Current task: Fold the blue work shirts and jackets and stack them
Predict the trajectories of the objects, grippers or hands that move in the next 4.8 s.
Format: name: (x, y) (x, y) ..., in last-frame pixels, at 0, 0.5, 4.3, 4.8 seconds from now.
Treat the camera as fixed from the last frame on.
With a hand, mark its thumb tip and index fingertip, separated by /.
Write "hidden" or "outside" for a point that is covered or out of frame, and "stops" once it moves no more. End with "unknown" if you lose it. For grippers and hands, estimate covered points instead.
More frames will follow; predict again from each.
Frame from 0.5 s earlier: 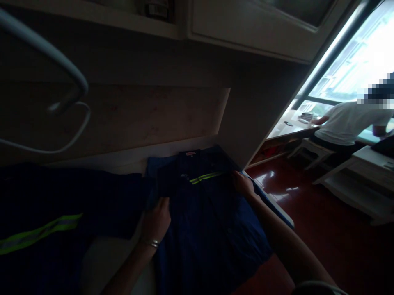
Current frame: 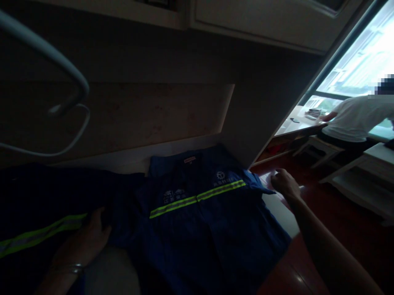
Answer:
navy work shirt with reflective stripe: (206, 229) (205, 228) outside outside

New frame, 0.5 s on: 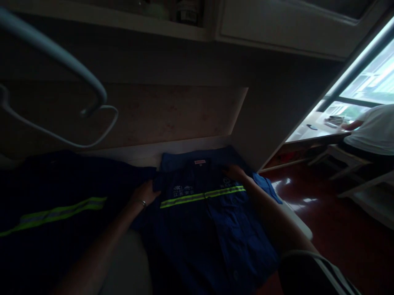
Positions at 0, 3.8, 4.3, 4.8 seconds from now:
navy work shirt with reflective stripe: (209, 225) (5, 270) (2, 275) outside
right hand: (222, 171)/(225, 166) (150, 183)/(141, 185) (149, 174)/(141, 174) (134, 176)/(129, 169)

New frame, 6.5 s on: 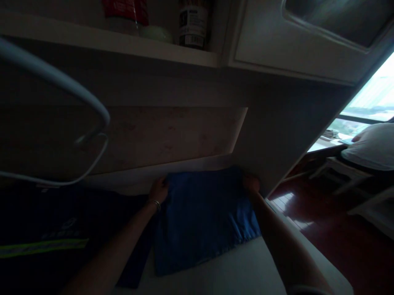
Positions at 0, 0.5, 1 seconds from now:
lighter blue work shirt: (206, 215) (221, 254) (235, 281)
left hand: (170, 183)/(171, 183) outside outside
right hand: (245, 175)/(243, 175) (304, 221)/(302, 221) (312, 251)/(311, 246)

